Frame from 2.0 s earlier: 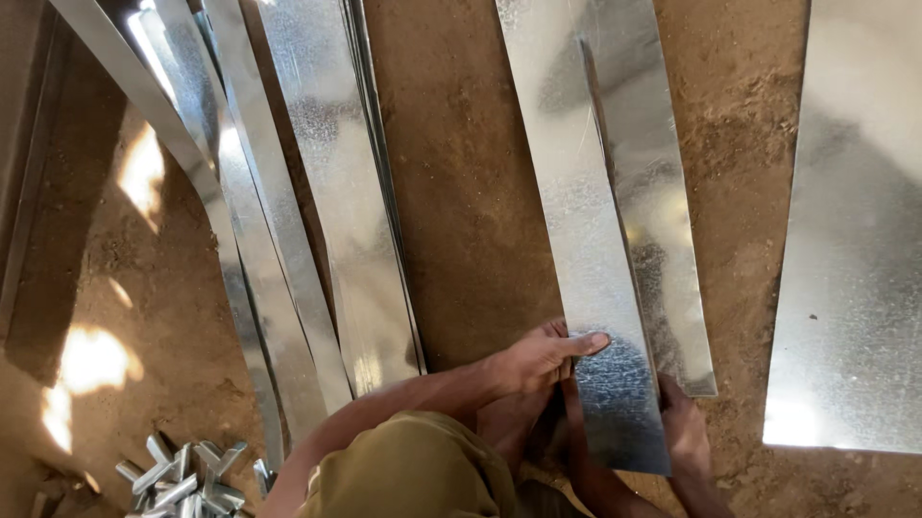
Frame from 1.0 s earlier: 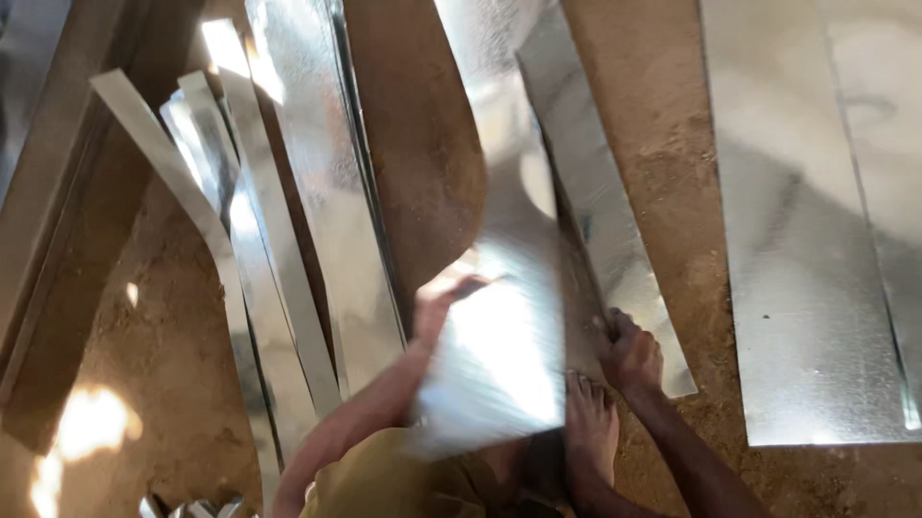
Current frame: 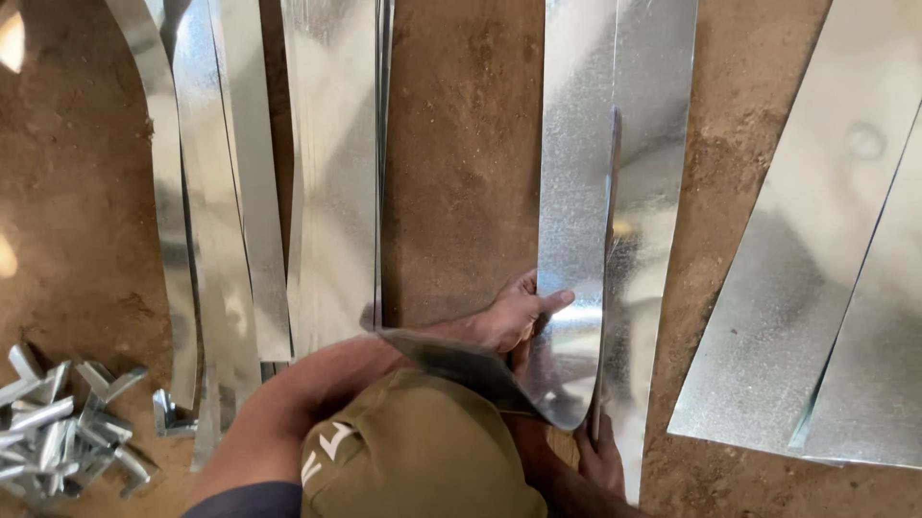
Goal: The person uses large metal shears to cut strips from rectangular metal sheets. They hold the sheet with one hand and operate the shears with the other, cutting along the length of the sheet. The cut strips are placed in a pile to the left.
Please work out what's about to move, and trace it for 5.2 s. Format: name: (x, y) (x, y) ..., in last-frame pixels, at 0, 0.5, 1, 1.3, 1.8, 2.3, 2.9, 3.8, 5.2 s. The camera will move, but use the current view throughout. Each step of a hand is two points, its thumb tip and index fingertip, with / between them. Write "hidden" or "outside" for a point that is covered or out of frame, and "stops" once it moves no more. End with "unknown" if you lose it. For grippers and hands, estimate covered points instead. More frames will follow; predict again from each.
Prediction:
large iron shears: (606, 281) (613, 240) (613, 211) (615, 188) (574, 227) (574, 227) (574, 227) (574, 227) hidden
wide galvanized metal strip: (571, 295) (572, 304) (572, 298) (568, 300) (352, 91) (334, 119) (342, 7) hidden hidden
wide galvanized metal strip: (643, 230) (643, 239) (635, 238) (635, 238) (635, 238) (635, 238) outside hidden hidden
scribed rectangular metal sheet: (882, 317) (882, 317) (882, 317) (882, 317) (882, 317) (882, 317) (882, 317) outside (700, 101)
left hand: (564, 298)/(570, 289) (566, 310)/(569, 293) (565, 311)/(565, 311) (567, 310)/(570, 305) (363, 13)/(353, 36) (362, 123)/(307, 64) (426, 210)/(402, 209) (465, 334)/(468, 310) (518, 285)/(518, 286)
right hand: (581, 426)/(583, 411) (581, 408)/(581, 400) (593, 368)/(593, 357) (595, 335)/(597, 345) (537, 343)/(551, 337) (535, 328)/(540, 329) (609, 228)/(655, 185) (843, 427)/(837, 423) (528, 349)/(566, 332)

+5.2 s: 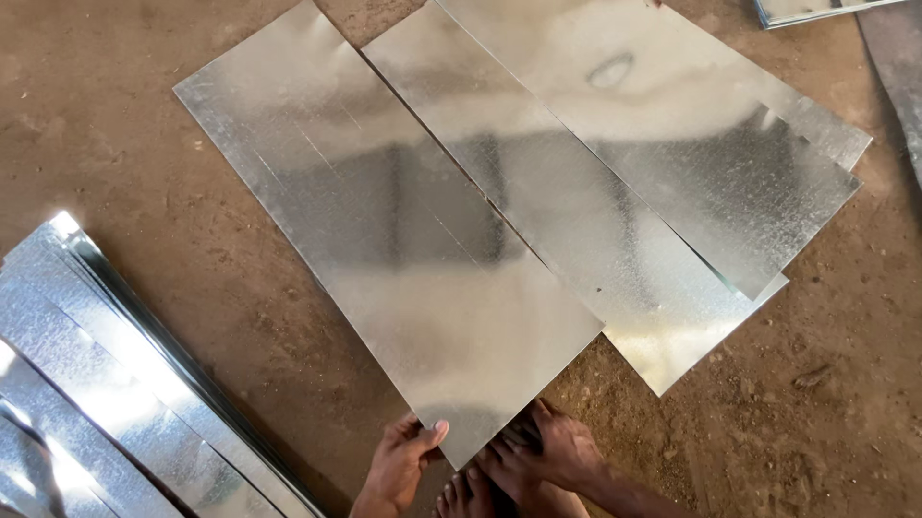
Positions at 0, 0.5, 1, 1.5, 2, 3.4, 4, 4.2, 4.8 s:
large iron shears: hidden (499, 388) (527, 421) (529, 415) (526, 413) (523, 412) (525, 410) (526, 408) (524, 390)
scribed rectangular metal sheet: (389, 230) (377, 197) (417, 219) (435, 232) (452, 246) (457, 256) (459, 262) (464, 255) (462, 263)
narrow galvanized metal strip: hidden hidden hidden hidden hidden (419, 328) (424, 337) (422, 336) (428, 347)
left hand: (442, 422)/(444, 422) (409, 339)/(403, 339) (455, 350)/(446, 338) (455, 357)/(453, 345) (456, 359)/(452, 349) (499, 399)/(496, 388) (513, 420)/(506, 423) (457, 362)/(458, 354) (483, 390)/(485, 384)
right hand: (514, 449)/(527, 403) (494, 456)/(485, 439) (503, 471)/(485, 446) (504, 470)/(488, 448) (509, 474)/(486, 445) (513, 474)/(486, 448) (524, 478)/(492, 449) (522, 479)/(492, 449) (648, 502)/(661, 507)

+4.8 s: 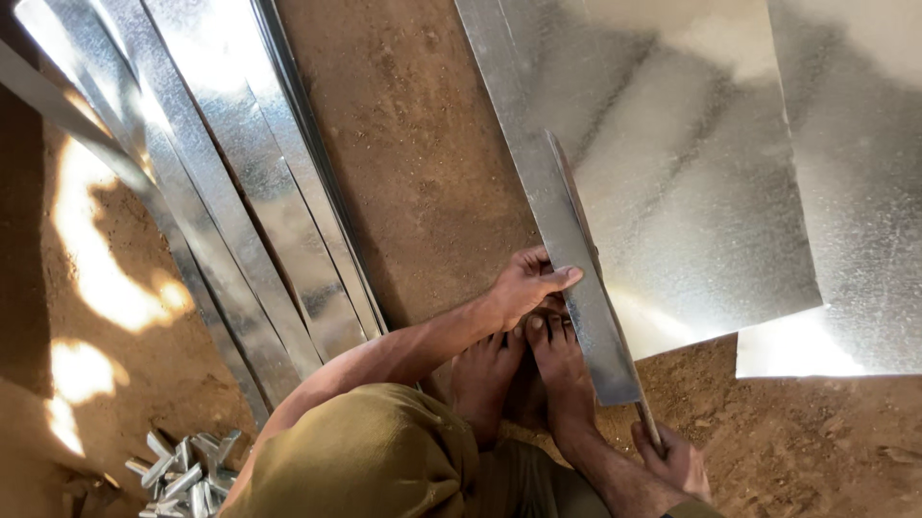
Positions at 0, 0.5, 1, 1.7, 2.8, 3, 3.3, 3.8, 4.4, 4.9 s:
large iron shears: (602, 288) (588, 244) (569, 182) (549, 120) (603, 296) (604, 287) (599, 269) (580, 214) (569, 186) (544, 199)
scribed rectangular metal sheet: (663, 122) (666, 115) (659, 92) (659, 92) (659, 92) (659, 92) (675, 201) (640, 218) stops
narrow galvanized metal strip: (545, 194) (545, 197) (542, 194) (533, 194) (550, 276) (554, 262) (558, 283) (563, 300) (552, 306) (325, 198)
left hand: (575, 271)/(578, 266) (579, 295)/(577, 297) (578, 293)/(583, 291) (580, 292)/(572, 303) (535, 263)/(564, 270) (575, 249)/(580, 245) (579, 291)/(584, 286) (581, 305)/(587, 297) (587, 316)/(592, 308) (294, 134)/(311, 129)
right hand: (636, 431)/(642, 438) (628, 409)/(631, 395) (610, 352)/(610, 328) (601, 274)/(588, 263) (543, 354)/(547, 333) (623, 412)/(621, 393) (630, 402)/(633, 393) (628, 369)/(625, 368) (619, 320)/(625, 307) (571, 321)/(588, 308)

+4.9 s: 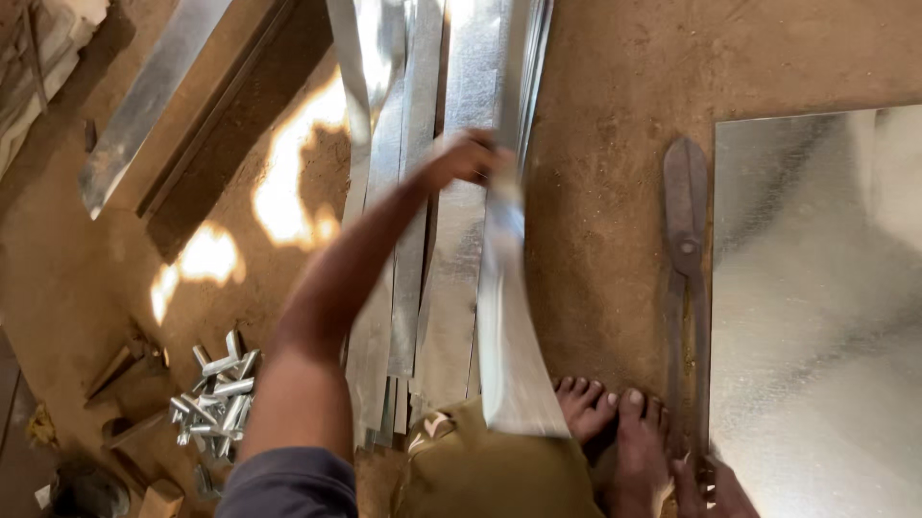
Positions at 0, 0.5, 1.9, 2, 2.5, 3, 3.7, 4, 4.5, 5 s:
large iron shears: (689, 295) (689, 295) (689, 295) (689, 295) (704, 346) (711, 420) (701, 407) (697, 410) (704, 417) (704, 422)
scribed rectangular metal sheet: (828, 324) (827, 413) (779, 175) (794, 164) (779, 137) (780, 177) (783, 186) (780, 180) (785, 207) (812, 228)
narrow galvanized metal strip: (504, 216) (387, 131) (359, 208) stops
left hand: (509, 159)/(517, 161) (578, 383)/(586, 357) (613, 321)/(594, 300) (630, 276)/(610, 253) (666, 234)/(668, 225) (677, 283)/(673, 268) (670, 285)/(663, 269) (668, 281)/(660, 266) (668, 354)/(662, 344) (669, 414)/(672, 419)
right hand: (647, 426)/(664, 422) outside (673, 457)/(735, 451) (672, 453)/(743, 448) (697, 480)/(718, 494) (635, 414)/(641, 414) (629, 408)/(641, 413) (626, 426)/(630, 402) (626, 446)/(632, 401) (613, 455)/(625, 438)

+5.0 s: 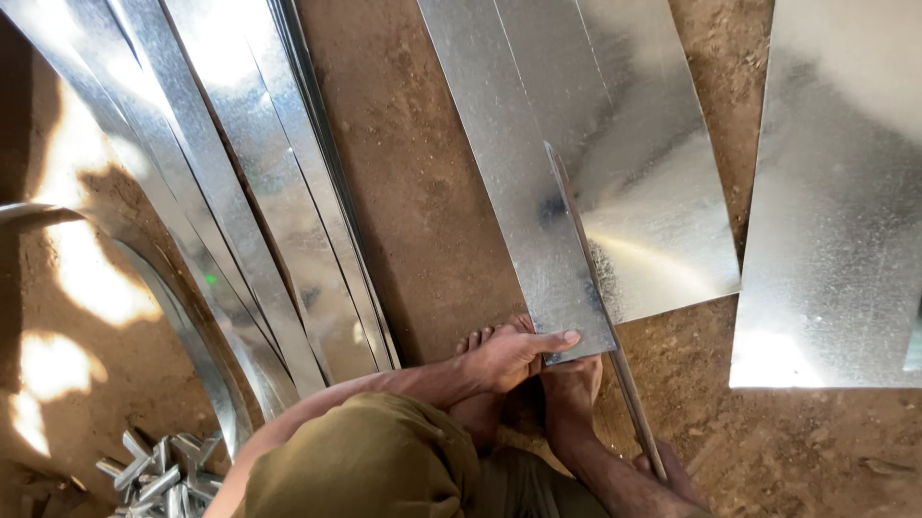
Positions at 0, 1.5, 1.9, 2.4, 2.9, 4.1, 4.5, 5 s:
large iron shears: (604, 317) (579, 233) (565, 170) (549, 147) (603, 301) (599, 224) (591, 178) (577, 136)
scribed rectangular metal sheet: (576, 129) (624, 122) (615, 88) (615, 88) (646, 182) (651, 188) (639, 203) (597, 194)
wide galvanized metal strip: hidden (527, 192) (531, 188) (463, 187) (530, 251) (548, 262) (551, 276) (543, 278)
left hand: (566, 329)/(576, 326) (556, 290)/(562, 292) (557, 297)/(565, 290) (457, 210)/(485, 216) (495, 289)/(521, 291) (569, 291)/(577, 283) (568, 306)/(578, 299) (564, 305)/(569, 303)
right hand: (543, 375)/(548, 354) (626, 395)/(628, 398) (602, 332)/(607, 304) (591, 281)/(599, 260) (534, 368)/(551, 329) (620, 373)/(625, 372) (612, 338)/(617, 334) (601, 294)/(609, 298)

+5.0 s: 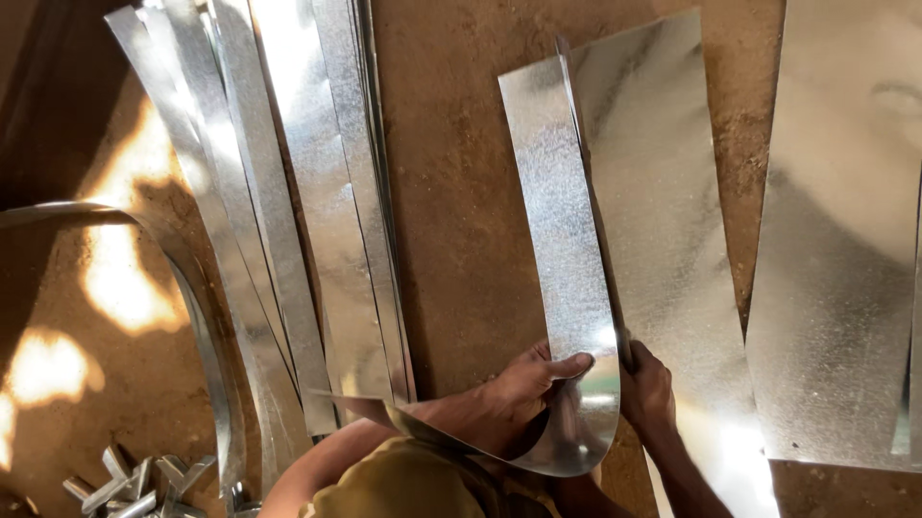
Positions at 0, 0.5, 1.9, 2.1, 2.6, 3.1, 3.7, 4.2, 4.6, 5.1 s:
large iron shears: (595, 209) (584, 241) hidden hidden (558, 280) (616, 359) (604, 333) stops
scribed rectangular metal sheet: (670, 266) (670, 266) (592, 80) (580, 131) (575, 39) (575, 97) (589, 137) (590, 137) (588, 133) (585, 147)
wide galvanized metal strip: (579, 328) (381, 192) (343, 185) stops
left hand: (582, 359)/(586, 358) (381, 145)/(367, 162) (557, 260)/(552, 254) (544, 291)/(544, 280) (550, 194)/(551, 186) (553, 189)/(553, 178) (562, 217)/(559, 205) (561, 218)/(556, 207) (562, 209)/(557, 206) (562, 239)/(538, 225)
right hand: (613, 354)/(618, 360) (552, 363)/(549, 361) (636, 250)/(637, 251) (728, 279)/(733, 255) (581, 372)/(603, 361) (551, 367)/(553, 347) (549, 362)/(549, 347) (551, 363)/(550, 341) (552, 365)/(551, 339) (547, 370)/(546, 348)

